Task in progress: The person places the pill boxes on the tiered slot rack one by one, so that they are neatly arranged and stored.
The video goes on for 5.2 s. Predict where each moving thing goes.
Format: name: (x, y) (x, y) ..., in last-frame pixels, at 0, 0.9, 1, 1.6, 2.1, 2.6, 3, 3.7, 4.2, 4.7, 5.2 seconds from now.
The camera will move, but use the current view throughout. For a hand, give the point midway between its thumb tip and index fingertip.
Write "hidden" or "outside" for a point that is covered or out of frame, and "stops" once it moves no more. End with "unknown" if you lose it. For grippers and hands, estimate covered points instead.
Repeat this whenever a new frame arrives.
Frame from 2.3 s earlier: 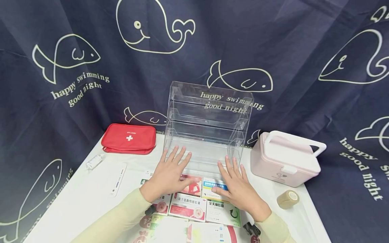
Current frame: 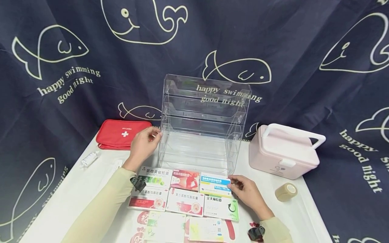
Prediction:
blue and white pill box with yellow stripe: (215, 184) (215, 185) (215, 185) (215, 187) (216, 183) (217, 182) (217, 180) (213, 159) (203, 108) (194, 77) (190, 79)
right hand: (232, 183) (233, 184) (233, 184) (232, 185) (233, 183) (232, 182) (232, 181) (229, 160) (221, 104) (211, 71) (204, 73)

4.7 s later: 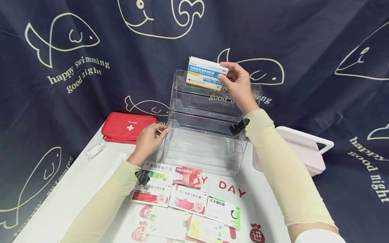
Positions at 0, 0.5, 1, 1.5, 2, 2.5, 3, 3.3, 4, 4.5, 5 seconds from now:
blue and white pill box with yellow stripe: (207, 74) (202, 76) (198, 79) stops
right hand: (223, 70) (217, 71) (212, 74) (210, 77) (210, 76) (215, 76) (234, 120) (241, 156) (235, 200) (235, 207) (236, 208)

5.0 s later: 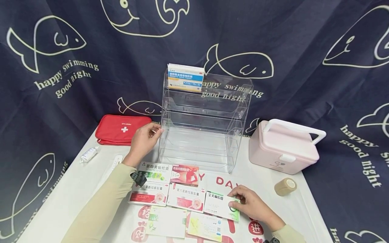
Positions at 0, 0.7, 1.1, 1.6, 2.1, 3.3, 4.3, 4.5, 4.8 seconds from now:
white and green pill box with dark ring logo: (222, 207) (225, 193) (226, 191) (225, 188) (225, 187) (237, 110) (236, 72) (234, 77) (231, 83)
right hand: (233, 202) (236, 190) (238, 191) (238, 190) (238, 188) (253, 108) (251, 68) (248, 72) (246, 77)

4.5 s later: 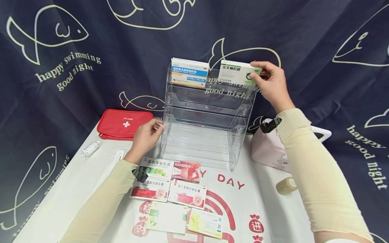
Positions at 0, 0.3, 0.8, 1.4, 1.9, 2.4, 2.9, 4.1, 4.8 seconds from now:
white and green pill box with dark ring logo: (239, 74) (237, 80) stops
yellow and white pill box: (205, 223) (205, 223) (205, 223) (205, 223) (205, 223) (205, 223) (205, 223) (208, 220) (212, 213)
right hand: (254, 69) (252, 74) (252, 74) (252, 76) (255, 81) (230, 154) (217, 218) (223, 217) (226, 211)

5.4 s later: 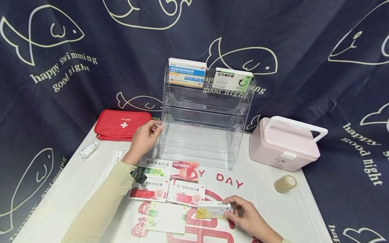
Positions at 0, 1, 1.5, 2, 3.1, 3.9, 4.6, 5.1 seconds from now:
yellow and white pill box: (213, 210) (214, 209) (216, 189) (217, 134) (193, 91) (185, 94) (182, 98) (182, 99)
right hand: (228, 210) (228, 207) (231, 187) (233, 133) (208, 88) (198, 90) (195, 95) (195, 96)

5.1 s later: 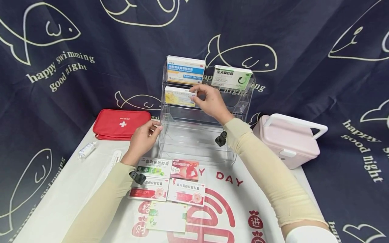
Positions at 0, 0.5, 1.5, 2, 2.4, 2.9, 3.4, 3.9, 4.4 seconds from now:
white and red pill box: (186, 192) (186, 192) (186, 192) (186, 192) (186, 192) (188, 192) (191, 188) stops
right hand: (194, 94) (194, 94) (214, 139) (206, 187) (204, 190) (204, 189) (208, 188) stops

